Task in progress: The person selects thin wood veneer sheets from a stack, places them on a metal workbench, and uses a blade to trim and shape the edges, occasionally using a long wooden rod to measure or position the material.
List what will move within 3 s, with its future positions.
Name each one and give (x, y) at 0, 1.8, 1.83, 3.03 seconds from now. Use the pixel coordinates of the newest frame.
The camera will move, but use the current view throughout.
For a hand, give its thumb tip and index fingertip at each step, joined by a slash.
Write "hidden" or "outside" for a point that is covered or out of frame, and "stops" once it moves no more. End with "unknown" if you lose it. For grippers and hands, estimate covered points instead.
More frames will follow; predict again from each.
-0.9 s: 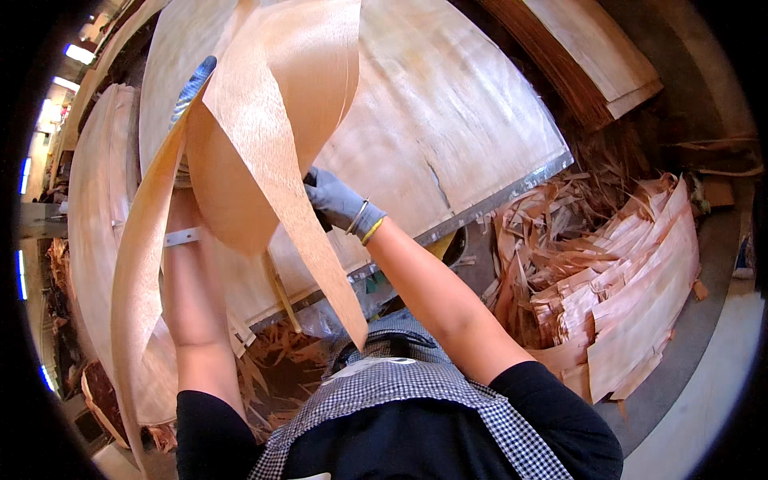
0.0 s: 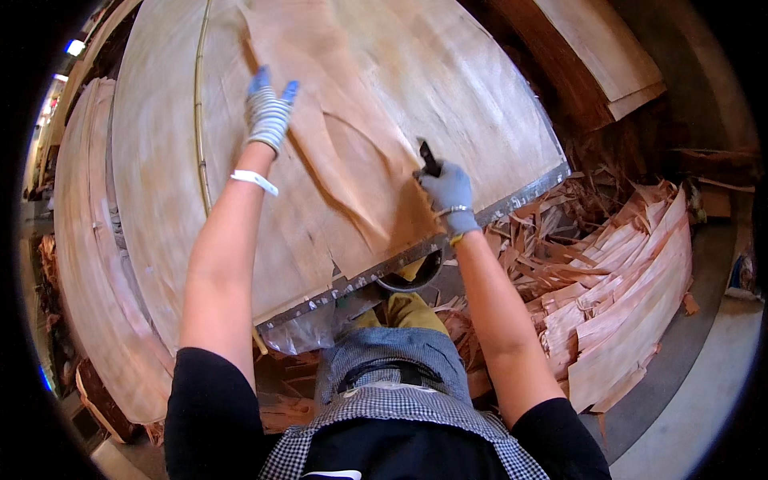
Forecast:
thin pinkish wood veneer sheet: (334, 120) (333, 119) (331, 116) (308, 139)
black utility knife: (428, 160) (424, 188) (425, 187) (421, 166)
left hand: (302, 90)/(276, 76) (349, 159)/(341, 161) (352, 150)/(345, 150) (385, 152)/(367, 104)
right hand: (420, 178)/(429, 178) (422, 198)/(427, 199) (421, 198)/(426, 199) (425, 182)/(432, 173)

